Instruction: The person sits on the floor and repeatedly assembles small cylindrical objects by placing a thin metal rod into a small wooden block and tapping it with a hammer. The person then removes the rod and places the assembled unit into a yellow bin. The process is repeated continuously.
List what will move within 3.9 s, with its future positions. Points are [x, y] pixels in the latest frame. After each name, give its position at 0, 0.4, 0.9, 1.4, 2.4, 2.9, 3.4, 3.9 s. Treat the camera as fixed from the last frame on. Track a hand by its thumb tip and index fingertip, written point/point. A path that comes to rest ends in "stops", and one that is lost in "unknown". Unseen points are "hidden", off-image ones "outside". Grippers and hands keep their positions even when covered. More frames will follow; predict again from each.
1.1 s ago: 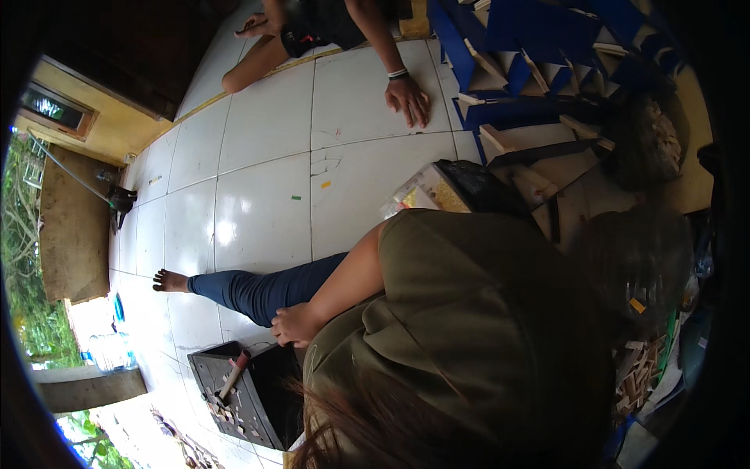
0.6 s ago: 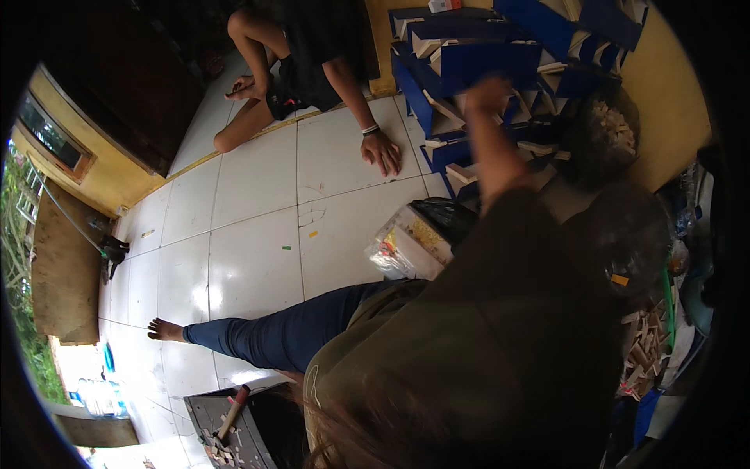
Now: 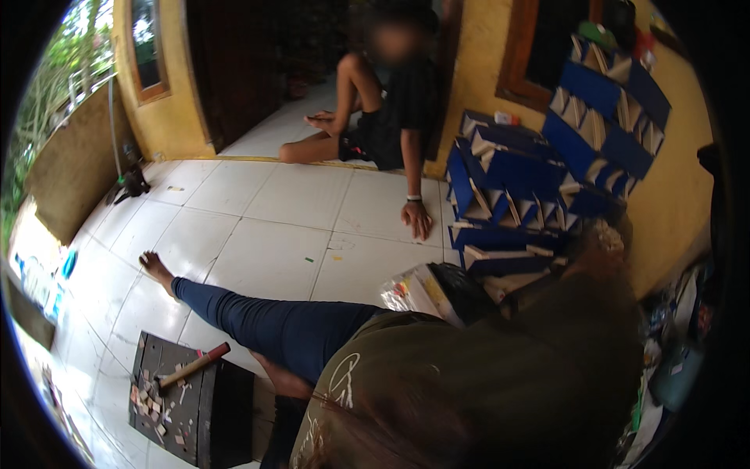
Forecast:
large clear plastic jug: [575, 287] [562, 261] [543, 228] [269, 205] [276, 259] [296, 253] [303, 260] [296, 255]
right hand: [173, 293]/[171, 274] [152, 275]/[152, 254] [533, 170]/[544, 172] [288, 206]/[289, 188] [281, 291]/[290, 280] [295, 286]/[291, 246] [294, 294]/[289, 265] [286, 292]/[277, 278]

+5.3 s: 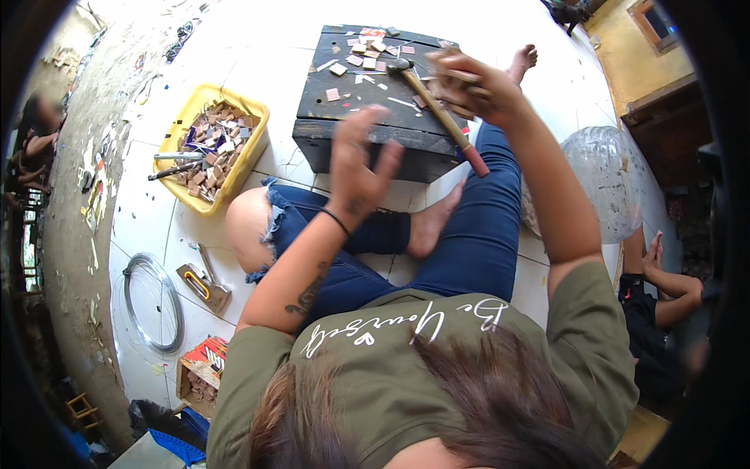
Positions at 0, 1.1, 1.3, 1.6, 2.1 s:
handful of small wooden blocks: [451, 86] [371, 88] [373, 85] [378, 91] [379, 92]
left hand: [399, 148]/[386, 112] [350, 73]/[343, 62] [375, 88]/[343, 57] [395, 126]/[377, 76] [389, 122]/[374, 79]
right hand: [450, 58]/[439, 61] [381, 69]/[369, 53] [388, 69]/[384, 63] [392, 69]/[386, 63] [390, 78]/[385, 68]

